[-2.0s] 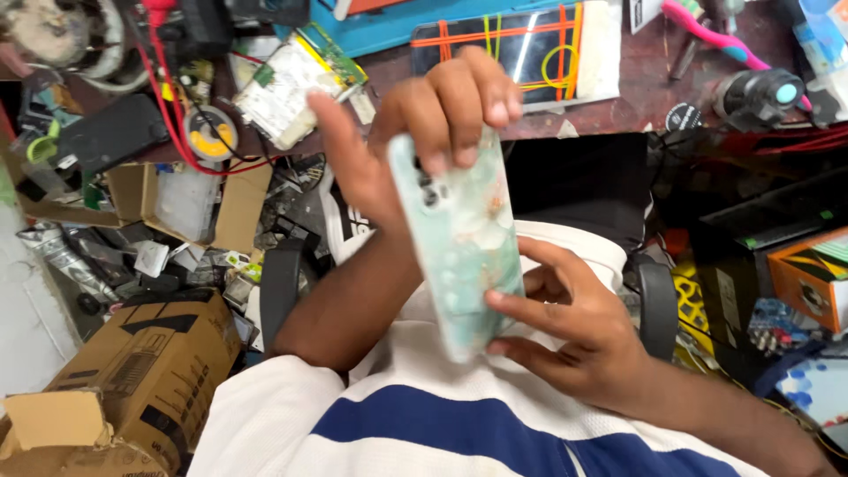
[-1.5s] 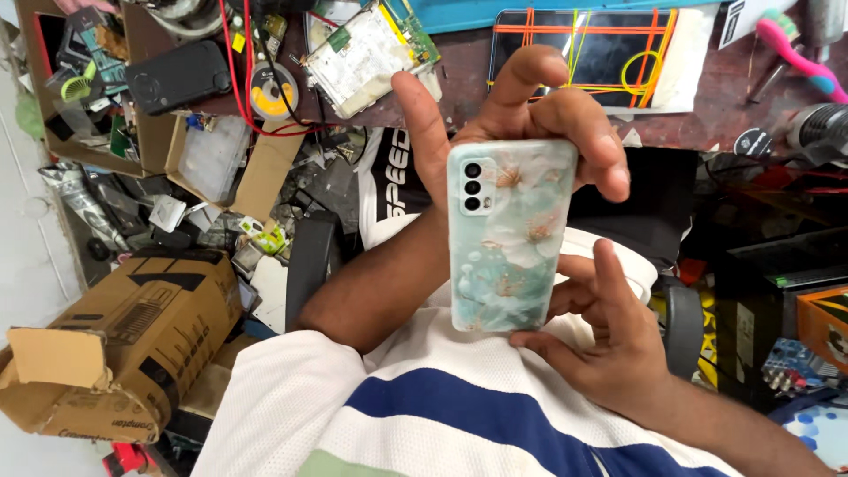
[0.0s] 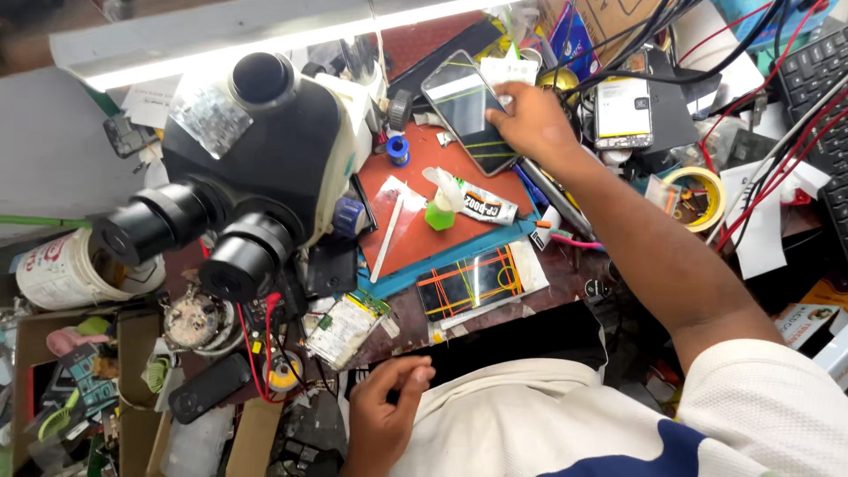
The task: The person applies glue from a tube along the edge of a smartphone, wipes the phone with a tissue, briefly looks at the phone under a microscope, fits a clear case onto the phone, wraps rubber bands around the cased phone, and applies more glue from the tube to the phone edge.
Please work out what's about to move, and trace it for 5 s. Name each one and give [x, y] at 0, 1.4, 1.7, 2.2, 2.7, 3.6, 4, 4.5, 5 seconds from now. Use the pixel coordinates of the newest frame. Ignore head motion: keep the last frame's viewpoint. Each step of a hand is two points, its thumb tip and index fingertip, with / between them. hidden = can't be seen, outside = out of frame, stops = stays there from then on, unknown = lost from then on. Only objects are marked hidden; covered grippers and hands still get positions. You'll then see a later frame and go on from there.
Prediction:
smartphone with green floral back: [469, 113] [508, 165] [508, 165] [508, 165] [508, 165] hidden hidden hidden hidden
blue smartphone wrapped in rubber bands: [477, 282] [494, 286] [498, 290] [488, 335] [472, 330] [552, 409] [553, 411] [560, 422] [562, 422]
small yellow rubber band: [506, 278] [512, 281] [532, 273] [510, 326] [516, 374] [549, 259] stops
strip of white masking tape: [526, 264] [526, 264] [536, 271] [515, 298] [492, 294] [577, 421] [598, 441] [590, 433] [598, 428]
left hand: [419, 371]/[423, 362] [496, 325]/[474, 266] [490, 325]/[471, 274] [494, 366]/[459, 323] [489, 360]/[438, 322] [560, 470]/[503, 399] outside/[558, 429] outside/[548, 430] [606, 476]/[568, 443]
right hand: [472, 107]/[484, 80] [521, 291]/[523, 278] [551, 275]/[556, 261] [517, 327]/[523, 310] [544, 472]/[547, 470] [574, 418]/[560, 390] [603, 436]/[581, 405] [589, 447]/[574, 411] [627, 423]/[613, 389]

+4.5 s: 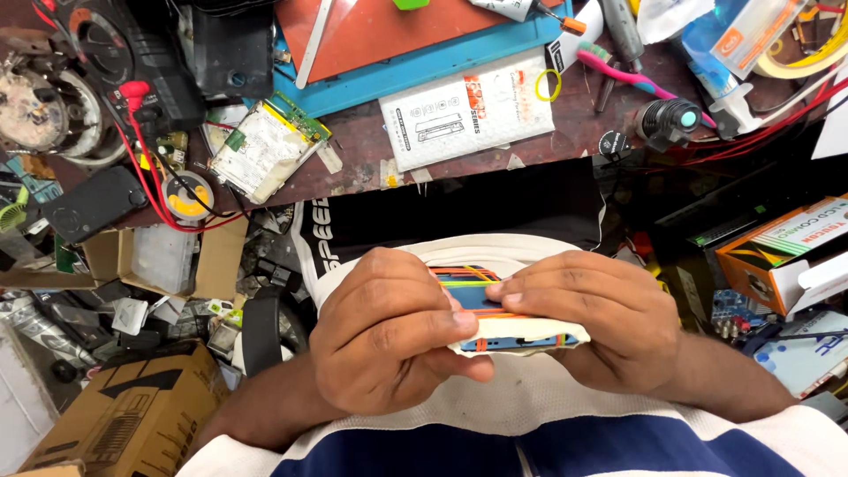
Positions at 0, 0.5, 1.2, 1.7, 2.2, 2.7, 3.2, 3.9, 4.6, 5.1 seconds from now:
blue smartphone wrapped in rubber bands: [488, 307] [492, 311] [504, 314] [498, 308] [495, 279] [595, 230] [594, 208] [592, 190] [638, 208] [653, 161]
strip of white masking tape: [522, 330] [541, 324] [550, 318] [541, 315] [547, 357] [552, 370] [528, 326] [519, 309] [485, 278] [517, 317]
left hand: [498, 375]/[467, 317] [528, 380]/[484, 345] [537, 367]/[498, 332] [529, 366]/[483, 332] [501, 390]/[484, 357] [527, 432]/[495, 379] [514, 357]/[521, 335] [497, 335]/[502, 317] [397, 246]/[399, 245] [422, 423]/[424, 411]
right hand: [523, 329]/[516, 290] [579, 314]/[576, 271] [584, 295]/[577, 268] [586, 301]/[575, 271] [515, 284]/[515, 252] [592, 269]/[596, 264] [563, 247]/[560, 244] [552, 237]/[547, 229] [618, 239]/[627, 234] [635, 201]/[615, 177]

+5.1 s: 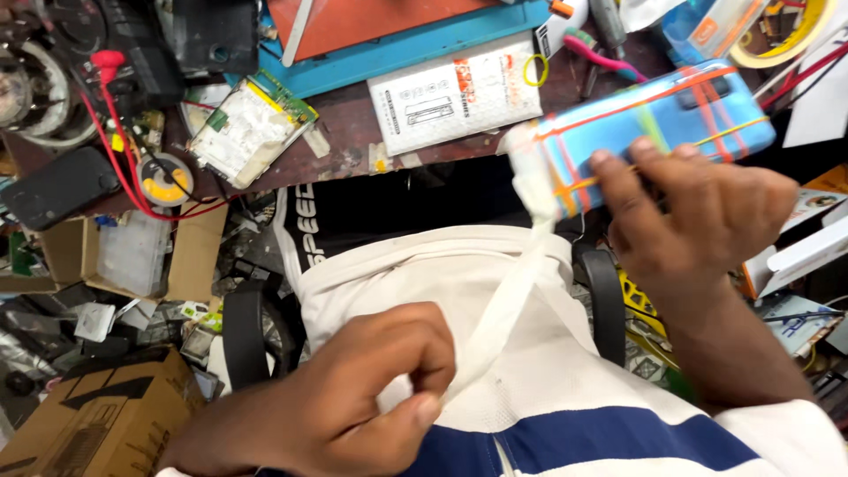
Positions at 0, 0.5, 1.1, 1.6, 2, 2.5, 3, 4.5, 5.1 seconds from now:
blue smartphone wrapped in rubber bands: [643, 136] [574, 247] [595, 255] [620, 120] [555, 154] [579, 202] [549, 226] [388, 248] [402, 262]
strip of white masking tape: [517, 285] [357, 235] [342, 265] [483, 251] [387, 357] [274, 299] hidden [309, 195] [309, 195]
left hand: [420, 399]/[421, 387] [110, 202]/[156, 198] [70, 217]/[112, 236] [385, 309]/[383, 293] outside [221, 279]/[253, 269] [392, 146]/[367, 157] [409, 258]/[396, 232] [384, 230]/[380, 228]
right hand: [625, 177]/[606, 154] [565, 272]/[576, 257] [601, 289]/[603, 277] [649, 161]/[628, 123] [548, 175]/[541, 169] [567, 226]/[589, 205] [546, 239]/[580, 218] [422, 261]/[416, 234] [421, 278]/[405, 241]

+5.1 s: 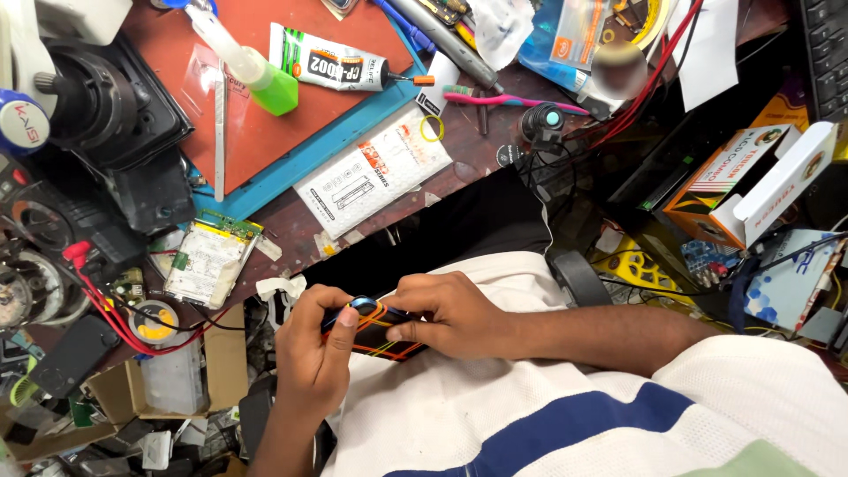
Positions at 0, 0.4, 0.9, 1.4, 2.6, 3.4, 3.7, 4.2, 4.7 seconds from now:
blue smartphone wrapped in rubber bands: [376, 329] [394, 331] [400, 328] [393, 326] [416, 371] [432, 403] [418, 370] [425, 366] [427, 362]
white glue tube: [331, 62] [331, 62] [331, 62] [331, 62] hidden [483, 99] [487, 166] [533, 382] [510, 395]
left hand: [348, 306]/[347, 304] [382, 311]/[376, 301] [392, 304]/[386, 291] [386, 303]/[382, 290] [450, 398]/[405, 350] [465, 420]/[430, 389] [454, 395]/[435, 378] [447, 397]/[428, 386] [452, 396]/[434, 391]
right hand: [399, 337]/[374, 308] [438, 286]/[418, 255] [509, 170]/[510, 144] [431, 141]/[431, 136] [455, 96]/[454, 79] [493, 69]/[481, 76] [555, 156]/[535, 126] [660, 397]/[630, 364] [619, 414]/[577, 378]

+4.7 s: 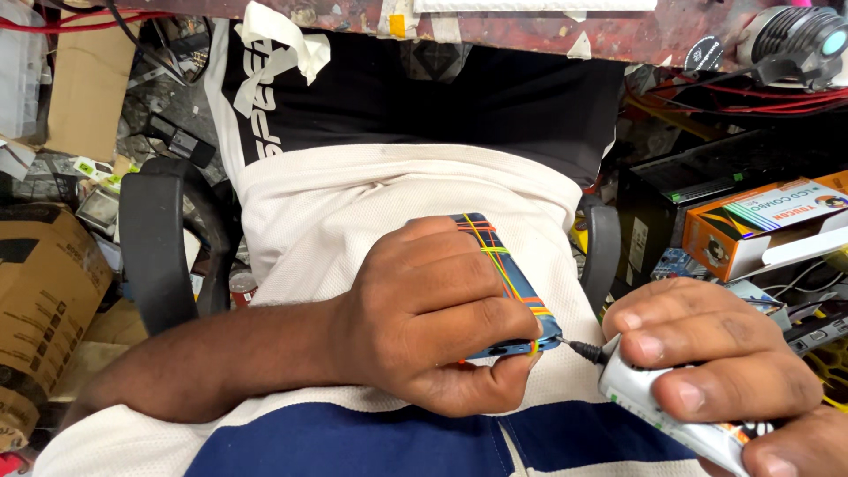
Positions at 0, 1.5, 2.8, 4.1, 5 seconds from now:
blue smartphone wrapped in rubber bands: [511, 285] [507, 288] [465, 266] [593, 413] [585, 423]
white glue tube: [676, 408] [659, 415] [730, 60] [757, 464] hidden
left hand: [523, 341]/[520, 332] [518, 345]/[515, 339] [469, 280]/[451, 211] [542, 445]/[564, 444] [561, 451]/[576, 421]
right hand: [710, 444]/[682, 387] [677, 406]/[667, 367] [733, 87]/[746, 33] [741, 467]/[779, 474] outside

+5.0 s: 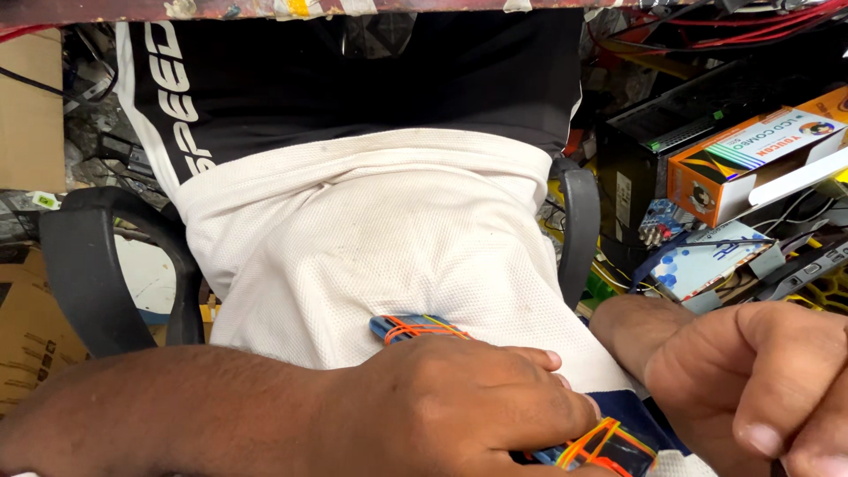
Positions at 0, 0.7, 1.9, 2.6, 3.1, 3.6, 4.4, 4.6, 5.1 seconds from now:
blue smartphone wrapped in rubber bands: [583, 444] [582, 431] [592, 433] [601, 436] [599, 432] [604, 434] stops
left hand: outside/[572, 443] [557, 453]/[589, 468] [535, 462]/[568, 465] [547, 463]/[570, 465] [552, 463]/[578, 455] [552, 464]/[578, 461] [553, 459]/[579, 456] [559, 458]/[582, 457] [552, 460]/[586, 460]
right hand: [818, 476]/[818, 476] outside outside outside outside outside outside outside outside

